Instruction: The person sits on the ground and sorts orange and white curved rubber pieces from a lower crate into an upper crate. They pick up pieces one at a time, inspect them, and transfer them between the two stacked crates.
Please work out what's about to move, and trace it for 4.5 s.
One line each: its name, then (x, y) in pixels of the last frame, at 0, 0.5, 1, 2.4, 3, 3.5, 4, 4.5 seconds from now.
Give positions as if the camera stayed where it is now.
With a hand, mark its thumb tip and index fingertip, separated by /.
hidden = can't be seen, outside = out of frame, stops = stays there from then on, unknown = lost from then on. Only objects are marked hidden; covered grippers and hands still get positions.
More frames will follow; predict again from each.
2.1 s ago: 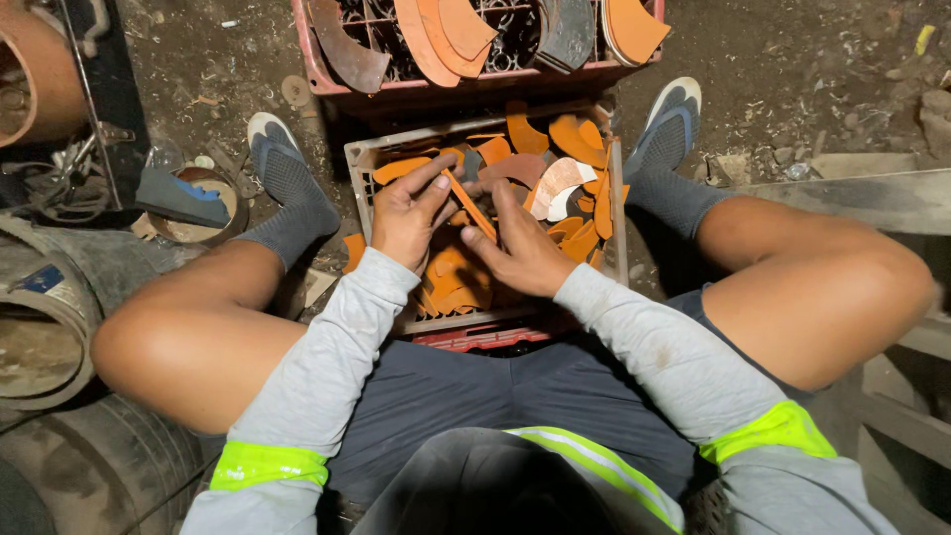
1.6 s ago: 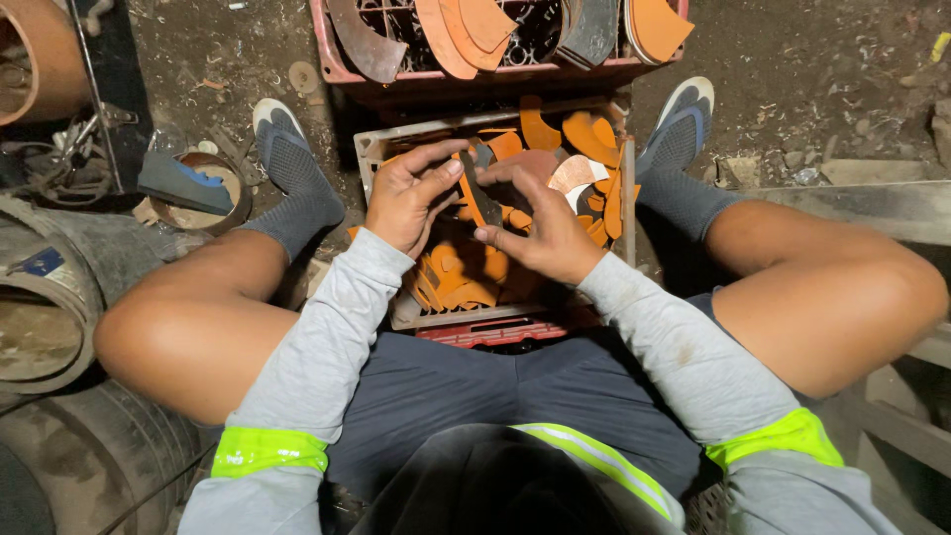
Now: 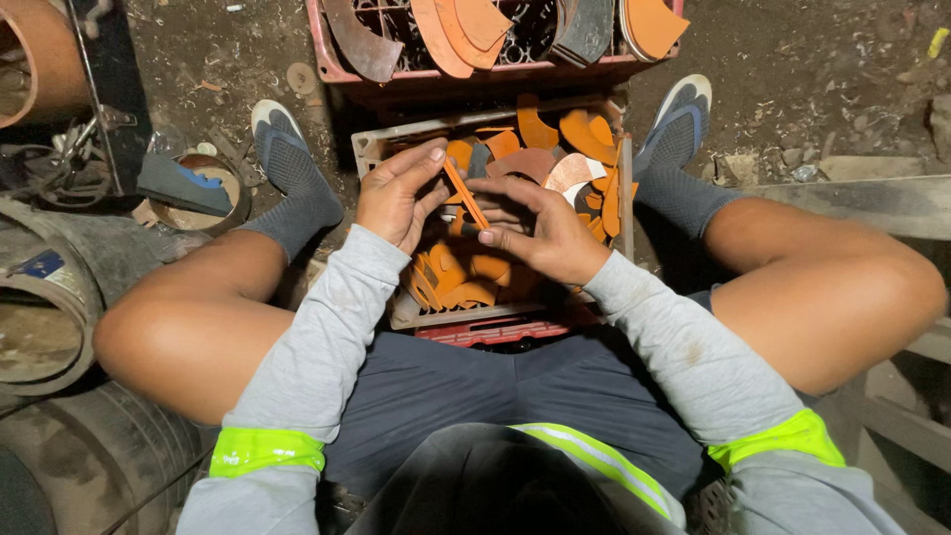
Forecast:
pair of orange and dark curved pieces: (467, 195) (463, 185) (470, 184) (487, 181) (475, 190) (470, 196) (473, 194) (485, 189)
left hand: (434, 154)/(444, 143) (429, 153)/(446, 134) (442, 158)/(450, 138) (452, 150)/(464, 142) (454, 164)/(460, 141) (441, 158)/(452, 144) stops
right hand: (481, 239)/(466, 184) (484, 241)/(474, 188) (492, 219)/(482, 185) (501, 223)/(503, 195) (488, 244)/(491, 202) (513, 207)/(494, 188) (489, 257)/(494, 212) (518, 219)/(488, 191)

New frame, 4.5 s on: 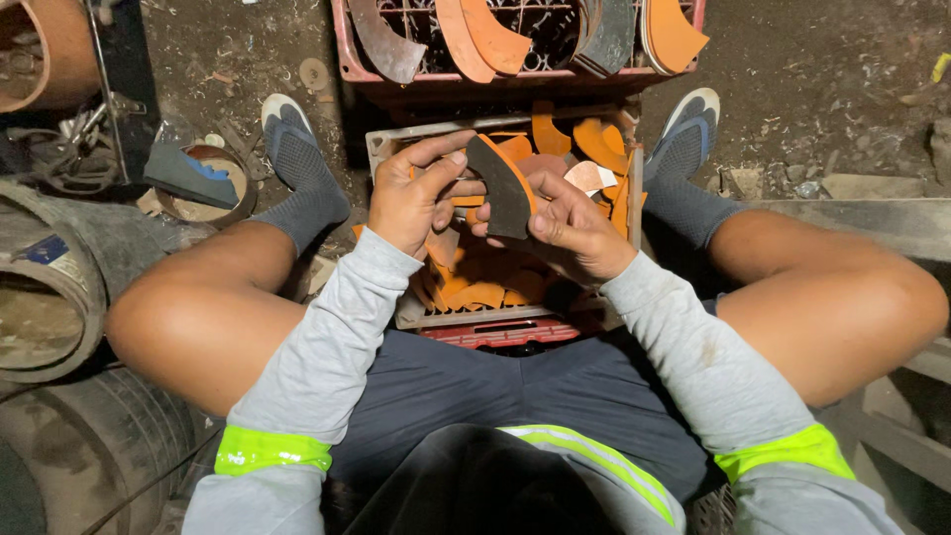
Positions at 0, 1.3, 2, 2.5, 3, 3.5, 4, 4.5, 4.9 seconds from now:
pair of orange and dark curved pieces: (502, 186) (489, 187) (660, 25) (667, 22) (679, 37) stops
tan curved piece: hidden hidden hidden hidden (441, 217) hidden hidden hidden (476, 191)
left hand: (457, 157)/(470, 134) (477, 169)/(480, 130) (470, 162)/(474, 134) (489, 182)/(498, 167) (400, 125)/(450, 134) (408, 181)/(411, 179) (446, 219)/(426, 193) (493, 220)/(482, 213) (433, 230)/(437, 208)
right hand: (537, 216)/(505, 188) (497, 248)/(506, 204) (662, 92)/(691, 60) (666, 61)/(692, 33) (480, 274)/(482, 223) (582, 257)/(580, 224) (550, 226)/(557, 206) (513, 203)/(521, 188) (570, 164)/(580, 158)

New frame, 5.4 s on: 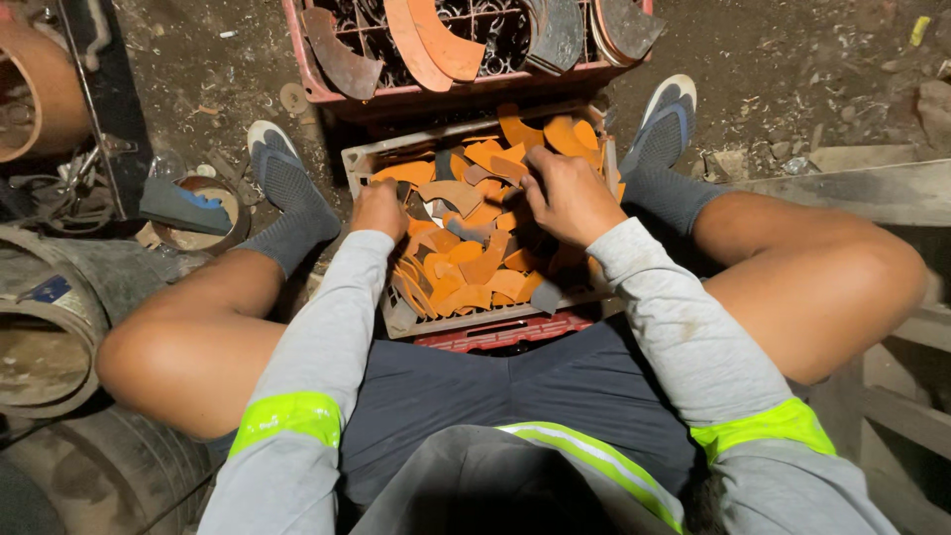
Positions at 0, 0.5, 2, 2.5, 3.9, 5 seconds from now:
orange curved piece with brown back: (510, 169) (505, 172) (495, 179) (436, 133) (460, 204) (472, 192)
light orange curved piece: (447, 45) (447, 45) (447, 45) (447, 45) (450, 206) (461, 195)
tan curved piece: (449, 193) (442, 192) (427, 202) (409, 182) hidden hidden
left hand: (395, 203)/(393, 194) (394, 198)/(391, 181) (400, 147)/(439, 147) (392, 131)/(408, 111) (425, 158)/(446, 140) (442, 165)/(458, 146)
right hand: (524, 178)/(536, 171) (518, 183)/(520, 178) (509, 183)/(524, 149) (449, 167)/(452, 138) (467, 254)/(456, 198) (476, 245)/(479, 198)

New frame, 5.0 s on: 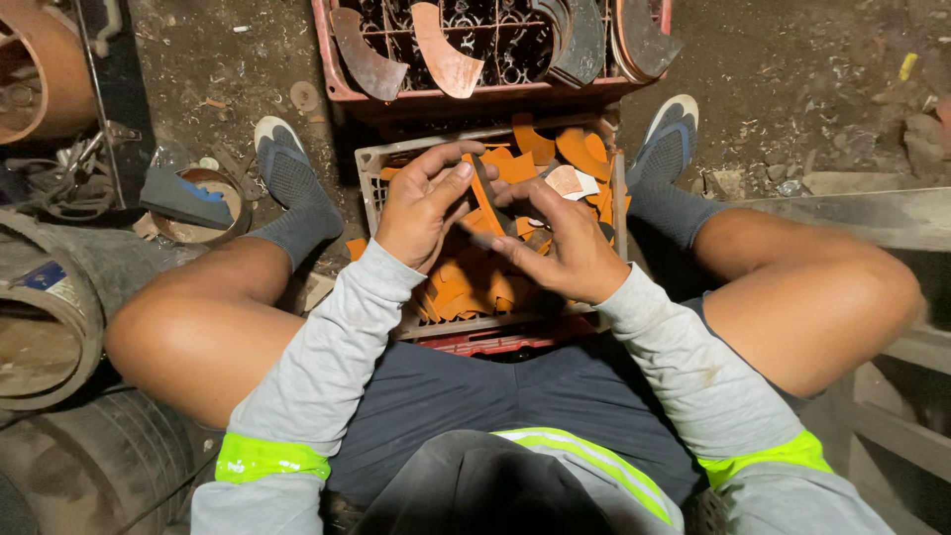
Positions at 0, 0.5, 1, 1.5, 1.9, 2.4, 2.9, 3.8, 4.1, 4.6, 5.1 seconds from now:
orange curved piece with brown back: (487, 196) (659, 19) (644, 30) (652, 44) stops
light orange curved piece: (481, 198) (656, 19) (640, 33) hidden hidden hidden hidden hidden hidden hidden hidden
tan curved piece: hidden hidden hidden (423, 193) (433, 186) (478, 206) hidden hidden hidden hidden hidden
white curved piece: hidden (562, 205) (562, 205) (562, 205) (562, 205) (565, 204) (567, 203) (547, 201) (515, 213) (499, 186) (477, 193)
white curved piece: hidden hidden hidden hidden hidden hidden (461, 221) (474, 199) (493, 202) (493, 186) (468, 197)
left hand: (465, 167)/(482, 149) (470, 173)/(477, 151) (422, 163)/(428, 153) (415, 218)/(410, 203) (442, 222)/(429, 209) (443, 203)/(453, 195) (457, 207)/(442, 206) (463, 197)/(474, 182) (475, 204)/(491, 198) (457, 168)/(473, 153) (443, 160)/(455, 143)
right hand: (496, 246)/(501, 201) (665, 56)/(690, 20) (657, 52)/outside (534, 289)/(532, 256) (536, 257)/(540, 235) (532, 233)/(535, 194) (581, 195)/(595, 174) (580, 194)/(573, 178) (539, 207)/(542, 191) (508, 213)/(522, 197) (493, 240)/(498, 215)

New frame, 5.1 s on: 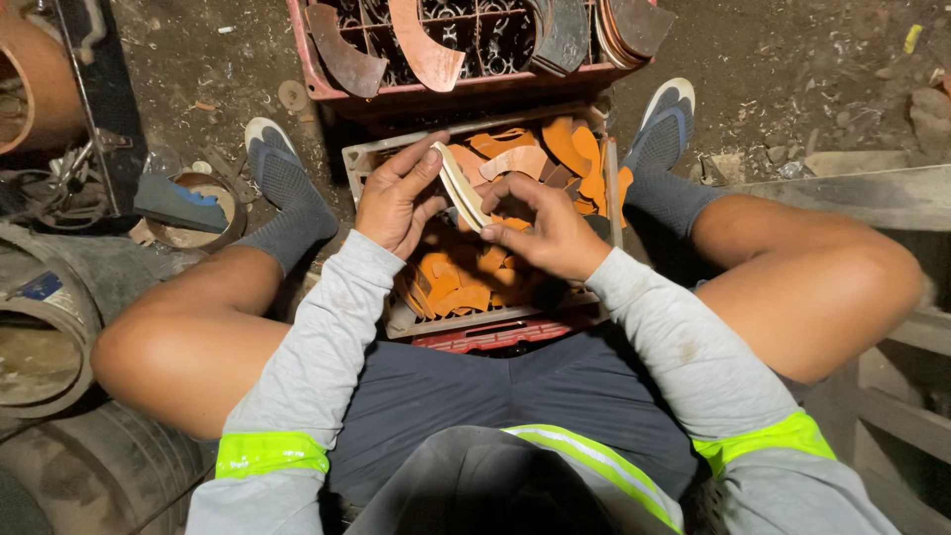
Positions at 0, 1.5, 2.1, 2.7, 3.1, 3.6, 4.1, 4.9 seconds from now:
white curved piece: (465, 187) (452, 41) (471, 49) stops
white curved piece: (458, 192) (454, 44) hidden hidden hidden hidden hidden hidden
orange curved piece: hidden hidden hidden hidden hidden (530, 181) (529, 178) (476, 198)
orange curved piece: hidden hidden (511, 235) (475, 210) hidden hidden hidden hidden
left hand: (431, 155)/(443, 137) (398, 187)/(395, 164) (416, 259)/(431, 252) (458, 229)/(455, 215) (422, 230)/(419, 226) (441, 245)/(445, 243) (460, 228)/(449, 222) (455, 188)/(458, 166)
right hand: (483, 235)/(487, 209) (474, 86)/(469, 44) (526, 245)/(529, 222) (497, 217)/(508, 212) (566, 152)/(573, 148) (538, 190)/(543, 172) (534, 185)/(537, 164) (489, 226)/(478, 180)

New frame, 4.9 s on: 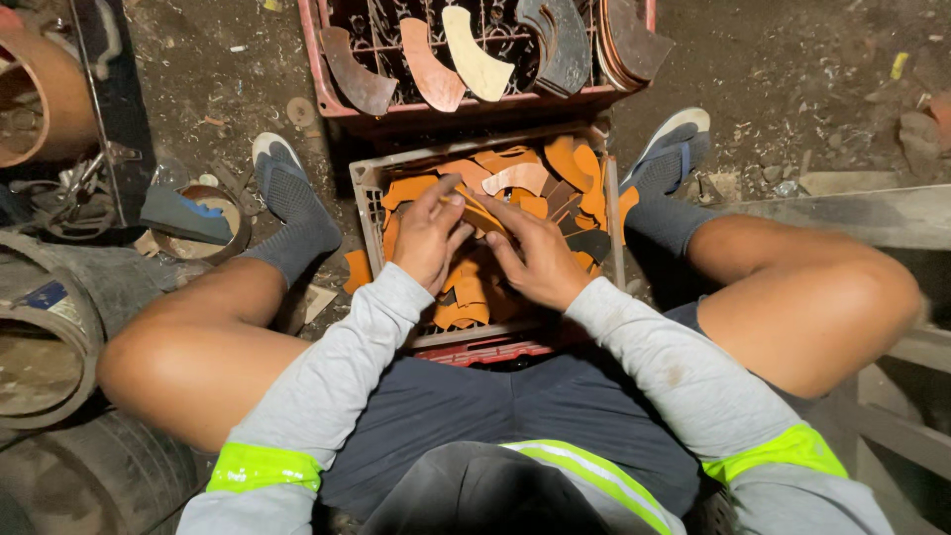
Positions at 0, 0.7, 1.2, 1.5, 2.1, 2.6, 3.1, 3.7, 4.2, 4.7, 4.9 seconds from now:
orange curved piece: (478, 211) (469, 226) (465, 206) (407, 180) (407, 194) hidden hidden hidden hidden hidden hidden
orange curved piece: hidden hidden hidden hidden hidden (454, 257) (449, 267) (478, 212) (482, 211) (476, 190) (467, 214)
orange curved piece: hidden hidden hidden hidden hidden (531, 218) (524, 221) (526, 235) (487, 203) (479, 190) (472, 219)
left hand: (458, 201)/(462, 179) (451, 195)/(467, 166) (451, 180)/(453, 155) (411, 178)/(409, 144) (417, 204)/(425, 174) (435, 268)/(440, 265) (438, 263)/(436, 257) (470, 217)/(473, 223) (473, 215)/(490, 206) (471, 202)/(478, 183) (442, 175)/(455, 169)
right hand: (491, 239)/(481, 194) (477, 275)/(477, 215) (484, 264)/(479, 201) (488, 273)/(477, 248) (469, 280)/(459, 253) (531, 233)/(531, 207) (534, 216)/(536, 198) (527, 202)/(520, 187) (485, 228)/(496, 215) (476, 237)/(491, 207) (480, 254)/(486, 224)

